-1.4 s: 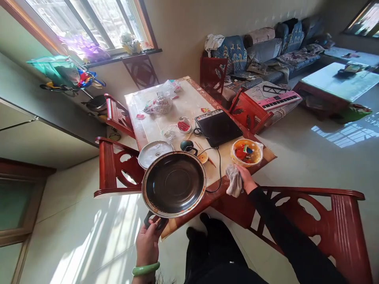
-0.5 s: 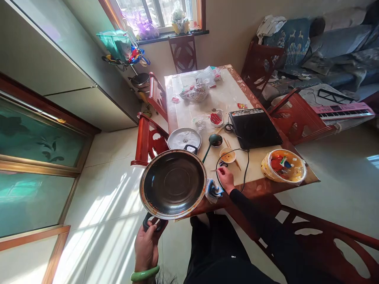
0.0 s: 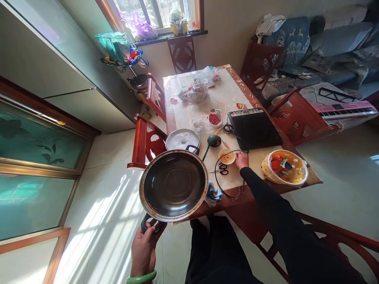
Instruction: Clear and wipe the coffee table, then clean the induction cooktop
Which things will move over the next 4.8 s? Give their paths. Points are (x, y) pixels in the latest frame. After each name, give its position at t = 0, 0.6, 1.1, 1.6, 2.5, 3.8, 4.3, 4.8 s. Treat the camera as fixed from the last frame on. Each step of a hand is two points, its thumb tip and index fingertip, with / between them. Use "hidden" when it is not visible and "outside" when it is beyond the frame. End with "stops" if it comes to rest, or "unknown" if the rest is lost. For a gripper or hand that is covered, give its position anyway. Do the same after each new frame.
two-handled metal pan: (174, 185) (176, 186) (178, 186) (178, 187) (15, 269) outside outside outside
small bowl of orange sauce: (227, 157) (227, 157) (231, 163) (237, 169) (96, 187) outside outside outside
wooden chopsticks: (232, 154) (239, 165) (245, 176) (254, 192) (96, 216) outside outside outside
left hand: (157, 223)/(148, 230) (160, 221)/(152, 230) (162, 222)/(153, 229) (161, 224)/(152, 229) outside outside outside outside

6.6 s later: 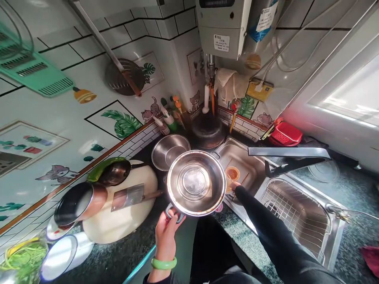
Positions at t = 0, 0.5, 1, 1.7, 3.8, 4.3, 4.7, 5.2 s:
two-handled metal pan: (196, 182) (199, 178) (214, 180) (288, 237) hidden hidden hidden hidden
left hand: (180, 214)/(173, 218) (182, 203)/(175, 207) (192, 197)/(186, 199) (265, 207)/(261, 198) unknown

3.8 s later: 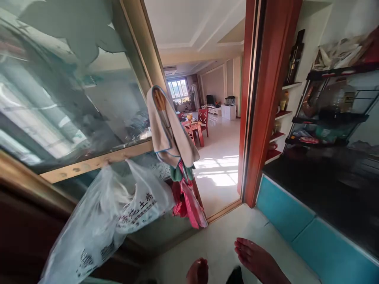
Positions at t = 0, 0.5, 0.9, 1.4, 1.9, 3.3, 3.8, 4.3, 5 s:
gray and blue cloth: hidden hidden hidden hidden (193, 109) (191, 113) (192, 115) (193, 121) (192, 121)

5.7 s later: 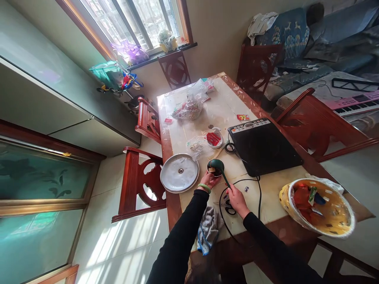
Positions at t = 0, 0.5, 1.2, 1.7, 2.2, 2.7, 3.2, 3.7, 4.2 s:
dark green ladle: (219, 170) (213, 179) (98, 265) outside outside outside outside outside outside
small bowl of dark sauce: (214, 170) (206, 179) outside outside outside outside outside outside outside
left hand: (216, 172)/(213, 169) (207, 185)/(204, 177) outside/(74, 278) outside outside outside outside outside outside
right hand: (228, 188)/(224, 188) (229, 199)/(224, 195) outside/(122, 271) outside outside outside outside outside outside

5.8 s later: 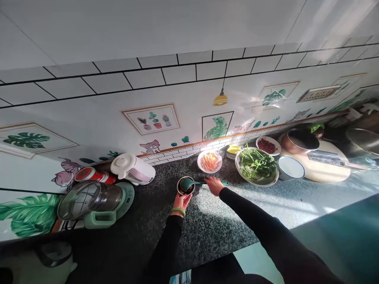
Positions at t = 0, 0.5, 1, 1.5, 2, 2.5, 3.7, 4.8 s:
right hand: (209, 184)/(205, 180) (228, 194)/(224, 185) (341, 225)/(333, 222) outside outside outside/(376, 101) unknown

